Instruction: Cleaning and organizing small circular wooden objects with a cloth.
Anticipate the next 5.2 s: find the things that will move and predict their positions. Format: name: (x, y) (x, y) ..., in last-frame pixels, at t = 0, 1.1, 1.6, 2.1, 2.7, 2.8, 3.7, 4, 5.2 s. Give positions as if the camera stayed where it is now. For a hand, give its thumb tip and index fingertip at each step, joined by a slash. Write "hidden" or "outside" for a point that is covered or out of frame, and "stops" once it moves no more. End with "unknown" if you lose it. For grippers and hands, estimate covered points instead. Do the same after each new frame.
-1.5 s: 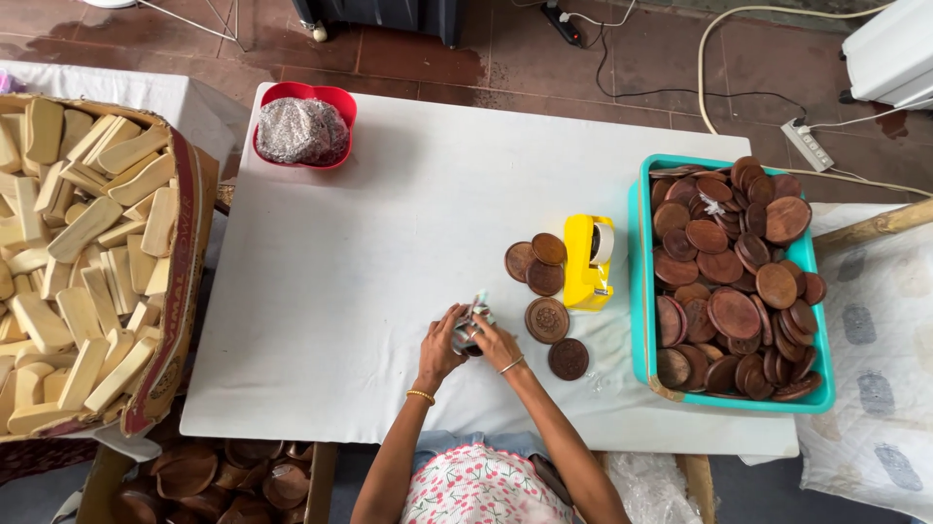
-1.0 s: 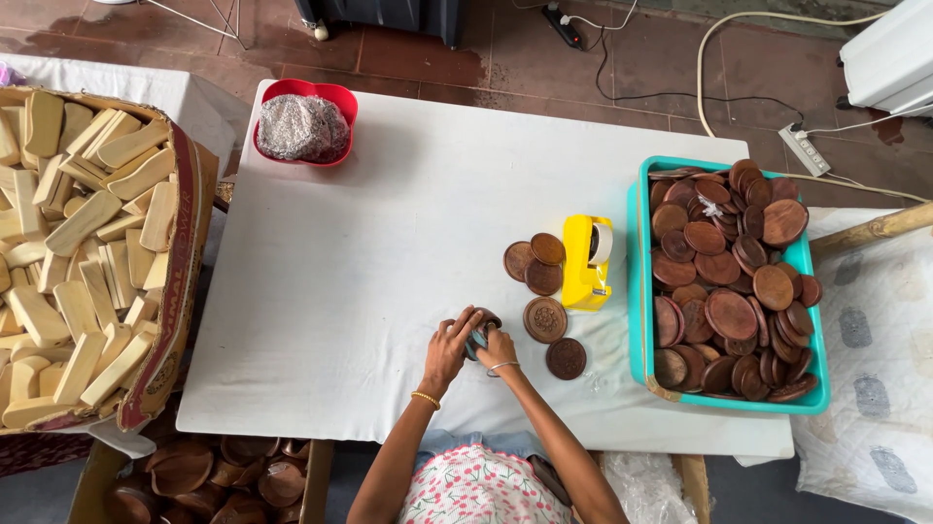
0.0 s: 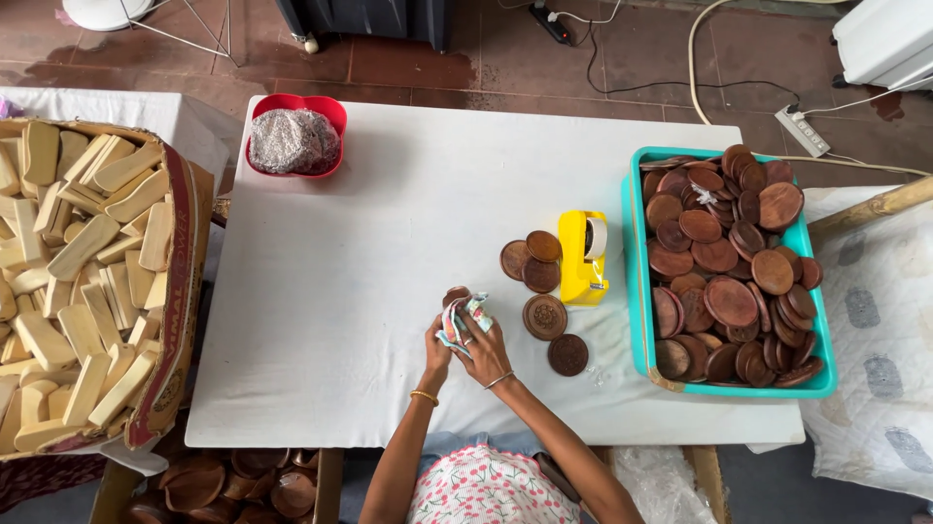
light blue patterned cloth: (464, 323) (589, 308) (637, 307) (614, 327) stops
round wooden coaster holder: (456, 307) (437, 294) (435, 288) (435, 288) (435, 288) (435, 288) (475, 333) (476, 335) (476, 325)
dark carved wooden coaster: (567, 355) (567, 355) (567, 355) (572, 345) (552, 360) (552, 359) (473, 330) (474, 332) (473, 322)
left hand: (452, 325)/(458, 313) (433, 323)/(445, 309) (447, 337)/(425, 312) (451, 353)/(432, 325) (455, 335)/(434, 300) (457, 330)/(437, 308) (458, 339)/(452, 318) (458, 340)/(453, 318) (462, 352)/(443, 320)
right hand: (451, 347)/(456, 321) (593, 297)/(603, 292) (600, 309)/(648, 306) (543, 360)/(578, 333) (530, 367)/(562, 348) (530, 367)/(564, 346) (485, 354)/(466, 302) (482, 364)/(470, 309) (516, 290)/(519, 274)

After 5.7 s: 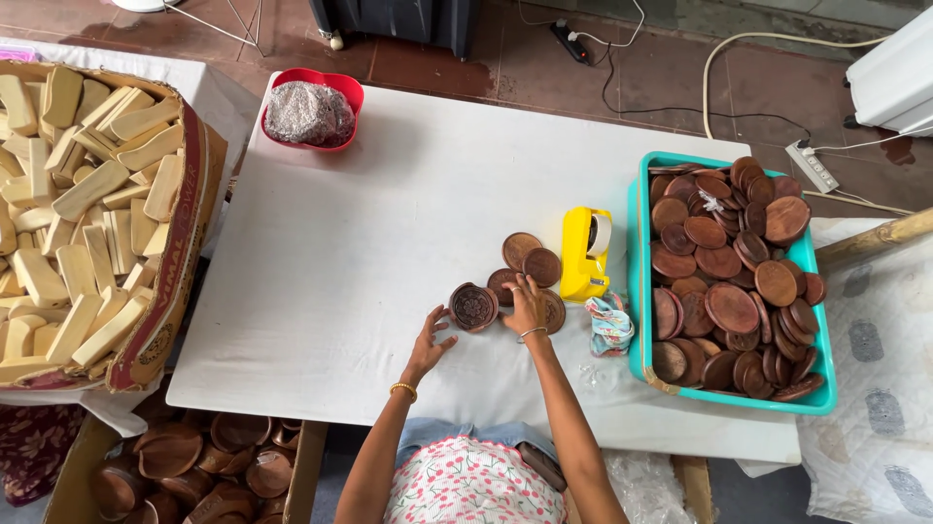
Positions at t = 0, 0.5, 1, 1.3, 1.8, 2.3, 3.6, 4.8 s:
plain dark brown wooden coaster: (504, 287) (506, 287) (503, 289) (474, 307) stops
left hand: (458, 337)/(442, 303) (459, 338)/(445, 304) (457, 337)/(443, 303) (456, 336)/(444, 302) (457, 336)/(442, 300) (456, 328)/(458, 315) (463, 354)/(458, 318) (458, 367)/(452, 324)
right hand: (504, 315)/(503, 283) (509, 306)/(511, 280) (489, 305)/(523, 267) (463, 329)/(486, 283) (465, 329)/(487, 286) (622, 329)/(642, 319) (684, 270)/(691, 281) (721, 295)/(757, 287)

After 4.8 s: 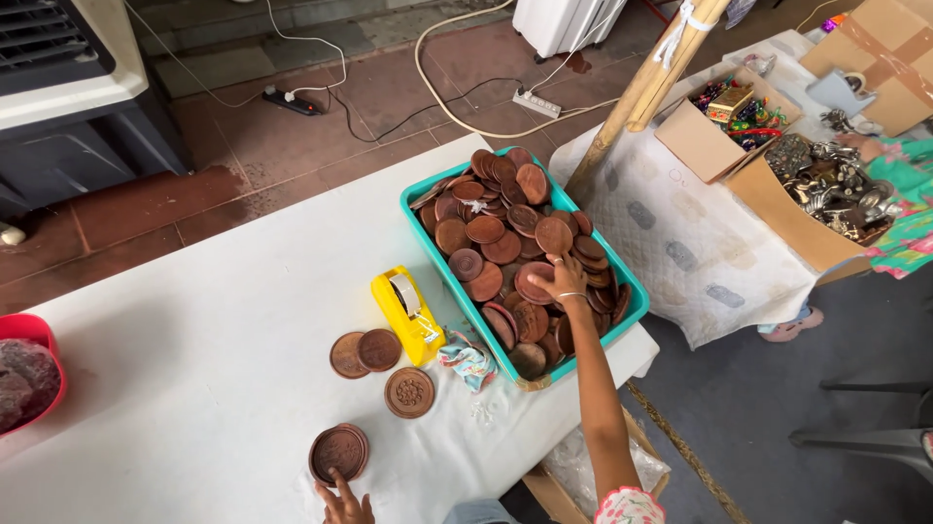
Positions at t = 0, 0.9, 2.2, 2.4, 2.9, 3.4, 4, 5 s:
small carved wooden coaster: hidden hidden (330, 453) (328, 453) (336, 452) (336, 452) (336, 452) (290, 481)
plain reddish wooden coaster: hidden hidden hidden hidden hidden hidden (554, 319) (355, 455)
large rimmed reddish wooden coaster: (536, 282) (524, 246) stops
left hand: (364, 496)/(328, 464) (356, 497)/(320, 468) (337, 512)/(316, 489) (336, 511)/(315, 489) (337, 513)/(318, 490) (340, 511)/(322, 488) (332, 511)/(318, 491) (320, 479)/(270, 465)
right hand: (530, 274)/(549, 250) (544, 293)/(558, 290) (352, 474)/(344, 468) (352, 475)/(342, 465) (517, 339)/(523, 325) (578, 331)/(585, 318) (563, 334)/(574, 326) (377, 450)/(371, 444)

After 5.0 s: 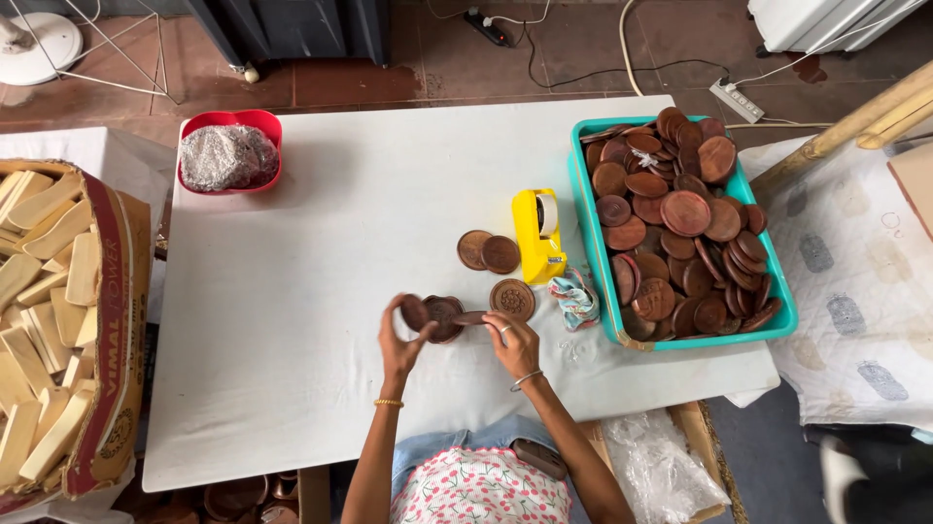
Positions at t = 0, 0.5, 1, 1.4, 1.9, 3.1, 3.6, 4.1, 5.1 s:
small carved wooden coaster: (414, 313) (399, 346) (400, 345) (402, 343) (406, 340) hidden hidden (398, 356) (400, 347)
plain reddish wooden coaster: (469, 317) (443, 315) stops
left hand: (435, 324)/(402, 295) (415, 358)/(383, 332) (416, 357)/(388, 333) stops
right hand: (488, 321)/(486, 313) (450, 339)/(446, 330) (451, 346)/(436, 328) (458, 344)/(455, 313) (676, 290)/(697, 286) (730, 238)/(771, 237) (721, 241)/(745, 231) (691, 271)/(703, 266) (651, 267)/(674, 262)

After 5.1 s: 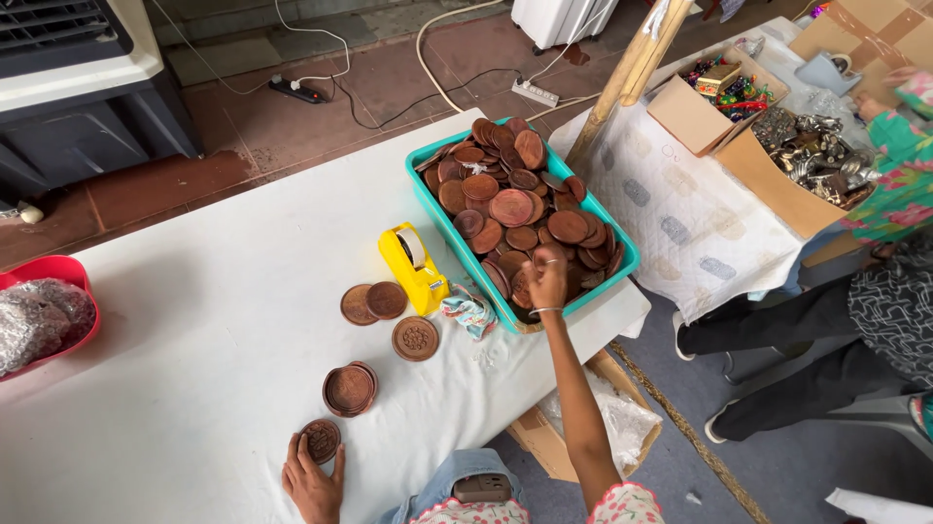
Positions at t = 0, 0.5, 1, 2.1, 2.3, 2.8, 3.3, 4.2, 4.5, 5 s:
purplish wooden coaster: hidden hidden hidden (507, 268) (507, 268) (508, 241) (560, 208) stops
right hand: (524, 262)/(539, 250) (528, 261)/(543, 252) (507, 272)/(521, 248) (537, 272)/(535, 259) (527, 285)/(531, 260) (526, 257)/(533, 247) (531, 267)/(534, 261) (503, 294)/(505, 262) (502, 285)/(510, 268) (505, 280)/(505, 277)

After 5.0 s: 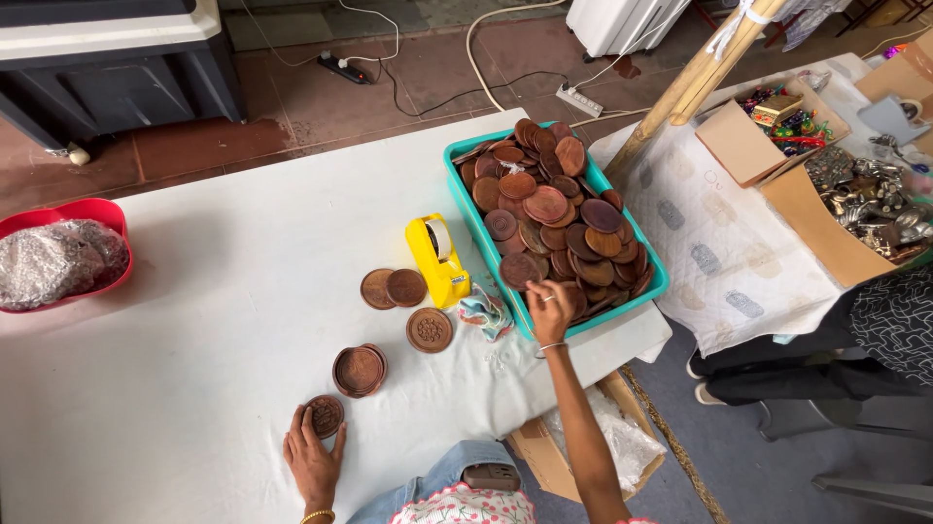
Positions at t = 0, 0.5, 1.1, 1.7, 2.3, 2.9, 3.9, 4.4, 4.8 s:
flower-carved reddish wooden coaster: hidden hidden (521, 276) (374, 362) (362, 373) stops
right hand: (531, 285)/(531, 282) (540, 286)/(545, 282) (521, 276)/(526, 268) (384, 349)/(387, 341) (361, 394)/(365, 372) (523, 297)/(526, 291) (569, 270)/(570, 266) (532, 273)/(543, 276) (550, 278)/(559, 272)

